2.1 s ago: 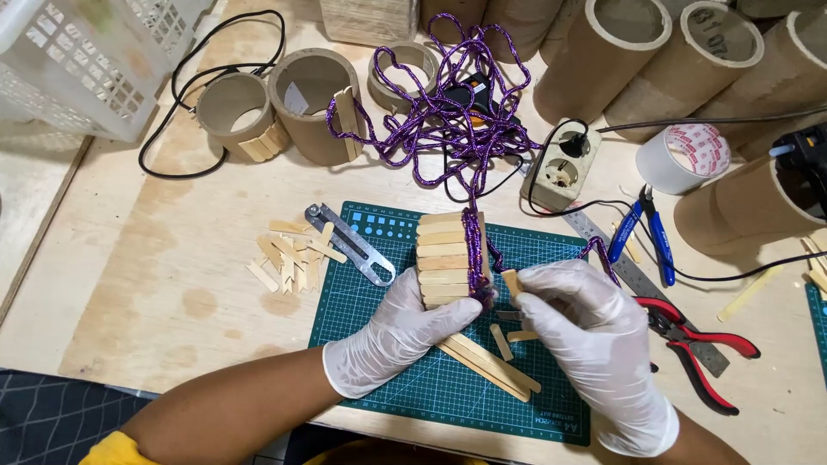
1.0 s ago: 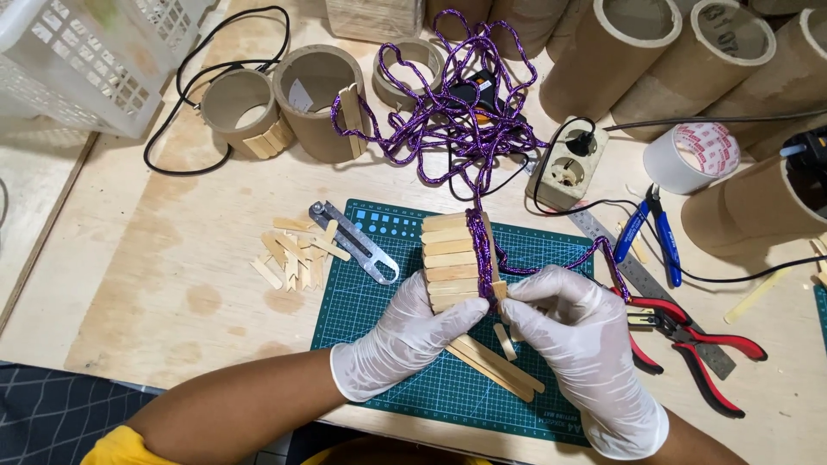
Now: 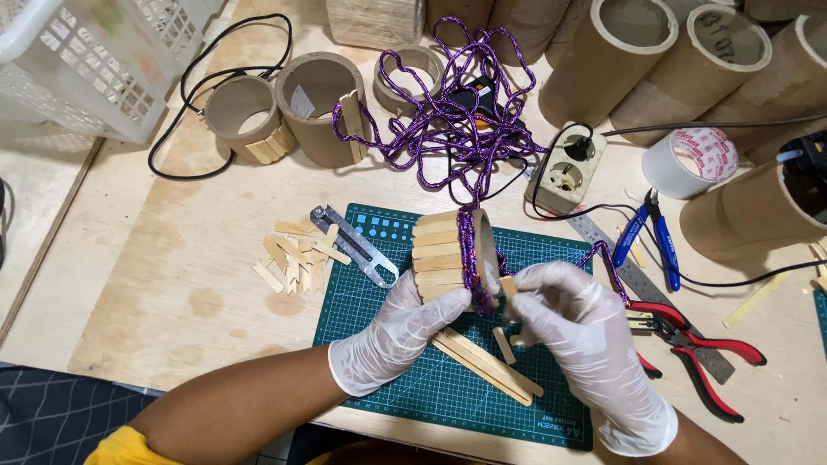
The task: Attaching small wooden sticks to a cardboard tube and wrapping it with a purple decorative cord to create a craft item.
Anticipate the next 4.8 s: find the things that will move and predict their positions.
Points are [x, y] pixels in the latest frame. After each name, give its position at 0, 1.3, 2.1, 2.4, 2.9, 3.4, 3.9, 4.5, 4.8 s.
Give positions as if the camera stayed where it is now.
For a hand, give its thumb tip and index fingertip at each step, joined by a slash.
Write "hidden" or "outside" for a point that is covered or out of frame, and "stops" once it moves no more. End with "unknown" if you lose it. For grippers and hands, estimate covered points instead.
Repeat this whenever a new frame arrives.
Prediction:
cardboard ring covered with wooden sticks: [454, 257] [460, 264] [461, 265] [462, 267] [470, 275] [466, 273] [479, 287] [482, 291] [483, 295]
short wooden stick piece: [508, 287] [499, 304] [505, 299] [500, 302] [506, 307] [534, 247] [544, 287] hidden hidden
left hand: [466, 296]/[474, 249] [469, 296]/[481, 256] [477, 298]/[485, 256] [479, 299]/[488, 260] [490, 316]/[501, 283] [491, 318]/[498, 287] [498, 337]/[509, 303] [502, 346]/[512, 307] [502, 349]/[516, 311]
right hand: [517, 301]/[517, 286] [520, 312]/[517, 304] [527, 309]/[529, 301] [519, 315]/[518, 304] [527, 307]/[521, 299] [562, 283]/[539, 267] [570, 265]/[588, 277] [516, 328]/[505, 309] [522, 333]/[505, 323]

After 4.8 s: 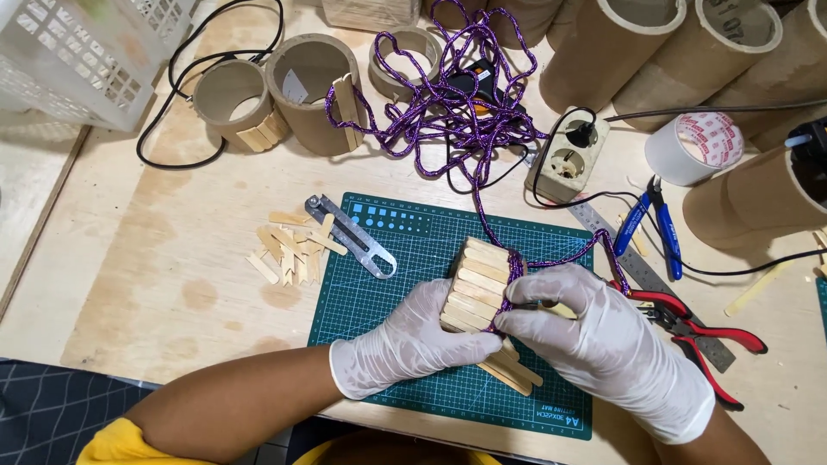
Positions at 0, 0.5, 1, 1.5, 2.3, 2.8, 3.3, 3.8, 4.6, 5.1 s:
cardboard ring covered with wooden sticks: [481, 287] [472, 272] [470, 264] [468, 261] [465, 262] [462, 260] [423, 224] [444, 264] [353, 185] [445, 238]
left hand: [500, 342]/[515, 303] [492, 317]/[501, 275] [471, 289]/[498, 251] [473, 283]/[494, 239] [480, 293]/[495, 255] [483, 299]/[500, 263] [435, 230]/[419, 199] [416, 294]/[443, 278] [407, 234]/[362, 169] [492, 302]/[477, 240]
right hand: [521, 325]/[504, 315] [515, 319]/[493, 299] [488, 320]/[488, 282] [493, 297]/[485, 276] [487, 313]/[504, 277] [490, 318]/[498, 276] [561, 249]/[574, 243] [472, 346]/[450, 283] [736, 245]/[700, 248] [637, 287]/[607, 283]

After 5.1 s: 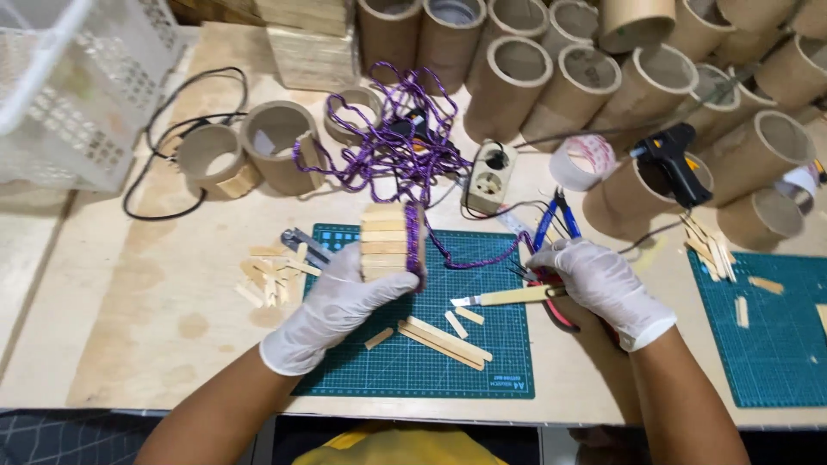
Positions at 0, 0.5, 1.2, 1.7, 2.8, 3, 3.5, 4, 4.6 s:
cardboard ring covered with wooden sticks: [393, 243] [416, 243] [412, 245] [402, 239] [404, 243] [404, 242] [410, 261] [419, 277] [435, 288]
left hand: [429, 282]/[417, 242] [452, 270]/[445, 238] [454, 277]/[438, 242] [436, 275]/[429, 242] [384, 264]/[394, 253] [377, 267]/[384, 255] [387, 288]/[401, 277] [392, 272]/[414, 246] [414, 318]/[453, 260]
right hand: [542, 266]/[523, 267] [477, 285]/[470, 280] [448, 275]/[452, 267] [439, 274]/[442, 262] [450, 295]/[440, 282] [450, 291]/[455, 280] [459, 289]/[464, 279] [480, 281]/[486, 278] [491, 285]/[489, 277]

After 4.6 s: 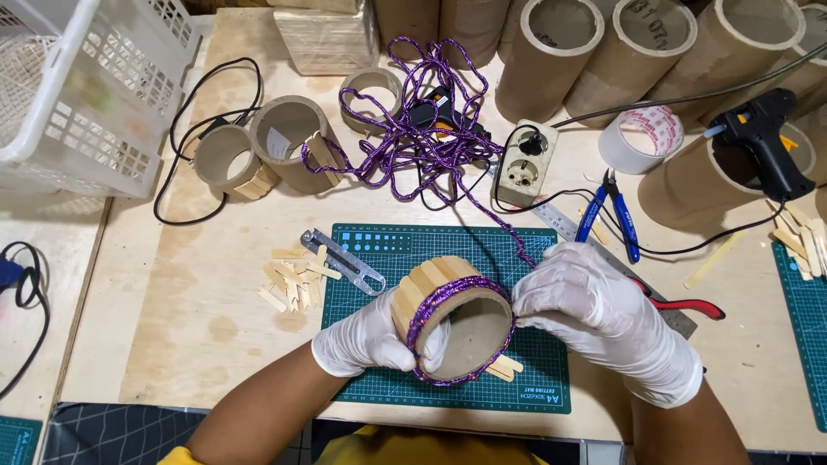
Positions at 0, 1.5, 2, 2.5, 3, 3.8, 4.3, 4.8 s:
cardboard ring covered with wooden sticks: [452, 320] [404, 248] [404, 245] [414, 244] [402, 241] [412, 255] [419, 266] [424, 294]
left hand: [424, 361]/[475, 282] [401, 275]/[410, 261] [406, 276]/[414, 254] [424, 277]/[417, 239] [387, 257]/[395, 227] [385, 278]/[391, 261] [393, 303]/[395, 282] [415, 360]/[441, 300]
right hand: [518, 316]/[516, 307] [436, 311]/[452, 282] [431, 324]/[435, 281] [462, 286]/[432, 276] [468, 295]/[451, 276] [466, 292]/[446, 289] [472, 300]/[474, 286] [484, 309]/[484, 296]

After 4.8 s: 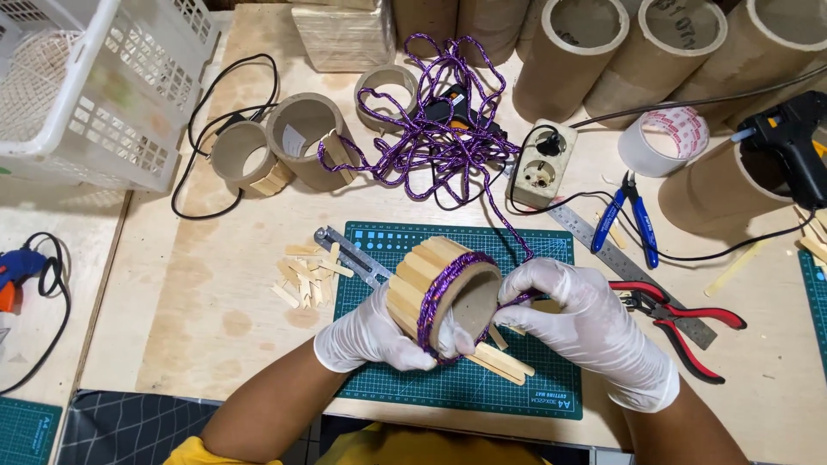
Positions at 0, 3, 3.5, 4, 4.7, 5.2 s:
cardboard ring covered with wooden sticks: [442, 297] [435, 288] [398, 280] [392, 256] [389, 264] [391, 256]
purple decorative cord: [437, 134] [407, 170] [400, 174] [402, 174] [407, 169] [406, 168]
left hand: [432, 363]/[458, 303] [407, 247]/[451, 242] [447, 319]/[423, 290] [437, 307]/[427, 265] [421, 324]/[426, 296] [412, 307]/[422, 270]
right hand: [500, 312]/[501, 299] [482, 340]/[469, 303] [445, 337]/[446, 311] [441, 317]/[430, 305] [431, 351]/[415, 340] [454, 320]/[424, 305]

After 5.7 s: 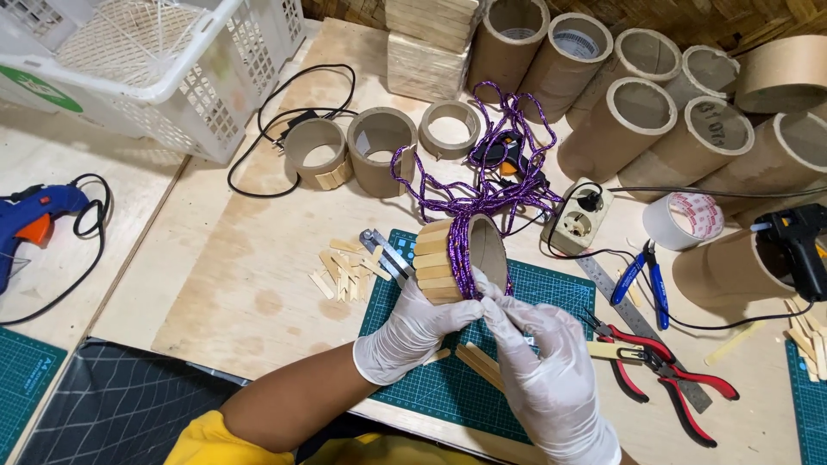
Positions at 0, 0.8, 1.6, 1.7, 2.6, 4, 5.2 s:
cardboard ring covered with wooden sticks: [460, 261] [472, 291] [417, 211] [357, 159] [455, 236] [482, 274] [488, 278]
purple decorative cord: [495, 189] [490, 192] [515, 196] [501, 201] [504, 190] [497, 188] [494, 185]
pale yellow utility knife: [602, 350] [602, 350] [602, 350] [602, 350] [567, 347] [560, 323] [549, 313]
left hand: [480, 305]/[479, 269] [478, 257]/[497, 283] [475, 253]/[440, 209] [429, 184]/[386, 149] [468, 261]/[465, 236] [499, 305]/[502, 277] [508, 324]/[514, 284]
right hand: [509, 321]/[491, 298] [547, 312]/[553, 259] [560, 287]/[592, 231] [623, 278]/[634, 239] [594, 362]/[581, 338] [510, 331]/[521, 315] [529, 333]/[519, 298]

